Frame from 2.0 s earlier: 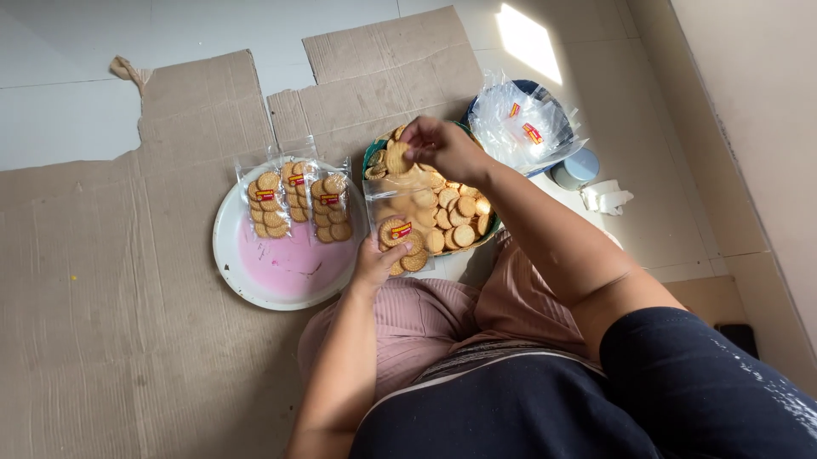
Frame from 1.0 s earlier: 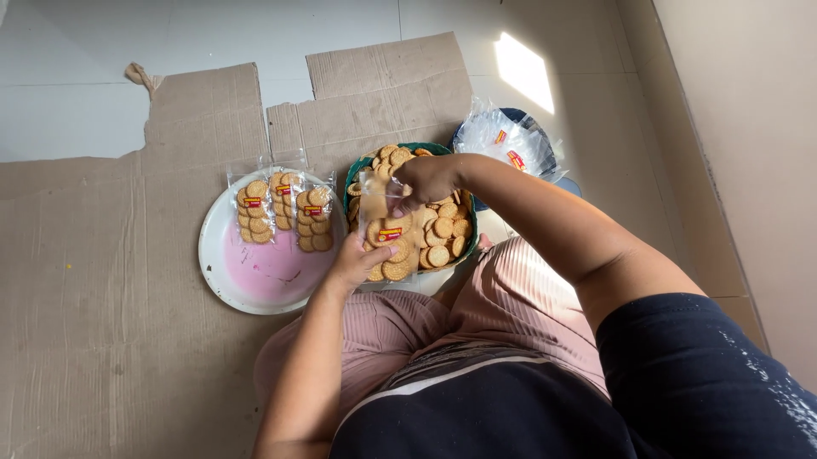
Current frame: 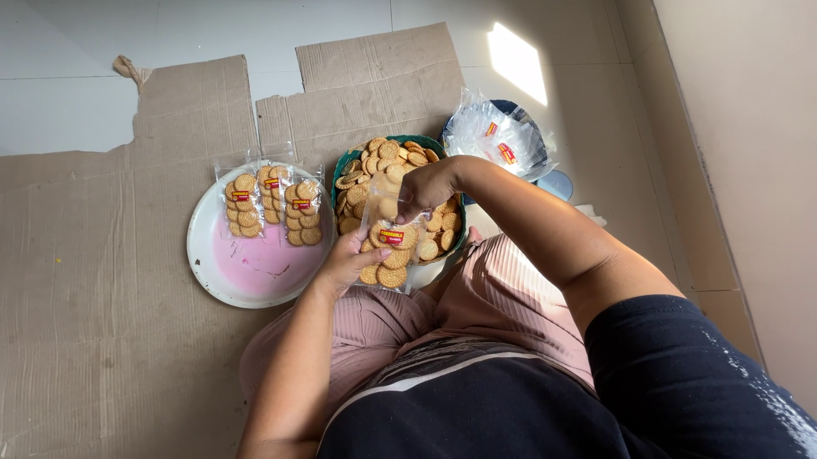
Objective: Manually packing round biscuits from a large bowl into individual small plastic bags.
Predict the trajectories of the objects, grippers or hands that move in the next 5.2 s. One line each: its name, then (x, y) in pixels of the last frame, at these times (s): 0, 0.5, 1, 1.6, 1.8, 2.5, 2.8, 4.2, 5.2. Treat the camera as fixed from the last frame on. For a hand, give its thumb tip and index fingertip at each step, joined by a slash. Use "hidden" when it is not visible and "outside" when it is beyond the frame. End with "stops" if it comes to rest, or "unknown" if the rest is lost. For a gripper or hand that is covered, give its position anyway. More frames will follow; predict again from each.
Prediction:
round golden biscuit: (402, 236) (401, 237) (395, 232) (376, 230) (378, 231) (392, 241) (392, 244) (402, 246) (377, 246)
round golden biscuit: hidden hidden hidden (426, 189) (424, 187) (391, 195) (399, 185) (385, 225) (351, 229)
left hand: (395, 256)/(392, 227) (394, 250)/(392, 226) (395, 242)/(390, 224) (377, 232)/(370, 217) (377, 238)/(370, 220) (392, 248)/(386, 224) (392, 253)/(389, 228) (403, 251)/(400, 226) (358, 223)/(361, 209)
right hand: (399, 224)/(399, 220) (402, 217)/(393, 215) (399, 212)/(389, 208) (430, 227)/(436, 212) (434, 208)/(432, 200) (393, 191)/(387, 179) (418, 179)/(406, 172) (396, 221)/(393, 205) (406, 199)/(416, 198)

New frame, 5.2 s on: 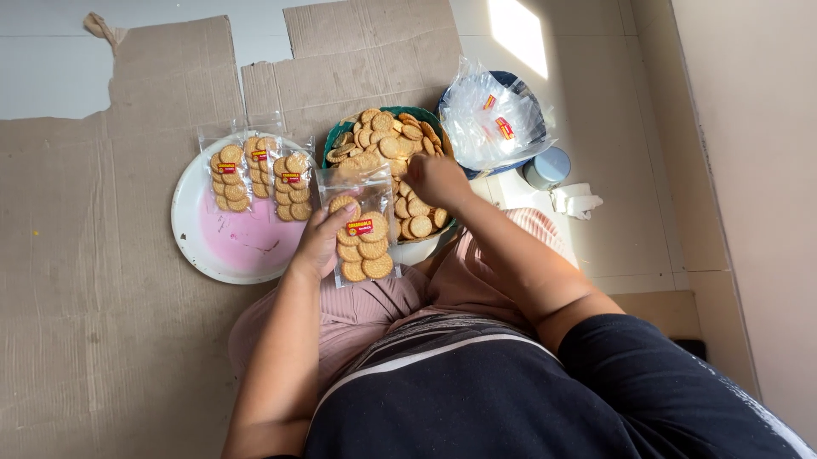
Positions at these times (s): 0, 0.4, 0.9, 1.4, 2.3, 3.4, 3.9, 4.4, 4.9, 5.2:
round golden biscuit: (371, 227) (372, 226) (379, 227) (385, 227) (389, 235) hidden hidden hidden hidden hidden
round golden biscuit: (345, 209) (344, 209) (353, 207) (358, 204) (367, 210) (372, 193) (369, 200) (368, 199) (367, 197) (370, 203)
round golden biscuit: hidden hidden (407, 154) (387, 156) (398, 203) (396, 197) (394, 202) (388, 196) (391, 201) (396, 203)
left hand: (353, 203)/(355, 188) (352, 200)/(356, 186) (368, 206)/(367, 192) (378, 203)/(378, 188) (385, 223)/(381, 189) (393, 227)/(385, 190) (399, 223)/(394, 181) (377, 183)/(379, 174) (391, 214)/(384, 180) (397, 205)/(394, 177)
right hand: (402, 179)/(412, 177) (411, 221)/(419, 212) (416, 157)/(416, 150) (394, 157)/(394, 138) (401, 204)/(383, 199) (402, 187)/(387, 178) (398, 195)/(371, 183) (382, 186)/(380, 147) (394, 189)/(374, 174) (391, 199)/(366, 190)

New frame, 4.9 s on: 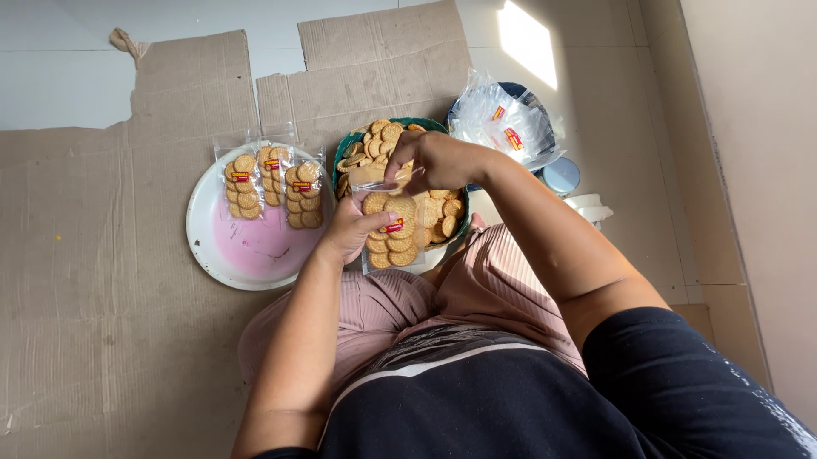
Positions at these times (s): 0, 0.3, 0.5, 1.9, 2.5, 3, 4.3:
round golden biscuit: (400, 208) (405, 210) (397, 204) (398, 191) (399, 194) (396, 187) (396, 199)
left hand: (400, 221)/(394, 187) (406, 212)/(403, 185) (391, 192)/(395, 183) (371, 165)/(368, 170) (381, 167)/(379, 172) (357, 169)/(355, 175) (362, 176)/(360, 181)
right hand: (403, 196)/(383, 181) (400, 206)/(375, 197) (391, 189)/(373, 158) (383, 164)/(389, 166) (373, 169)/(382, 170) (404, 144)/(406, 157) (384, 168)/(394, 175)

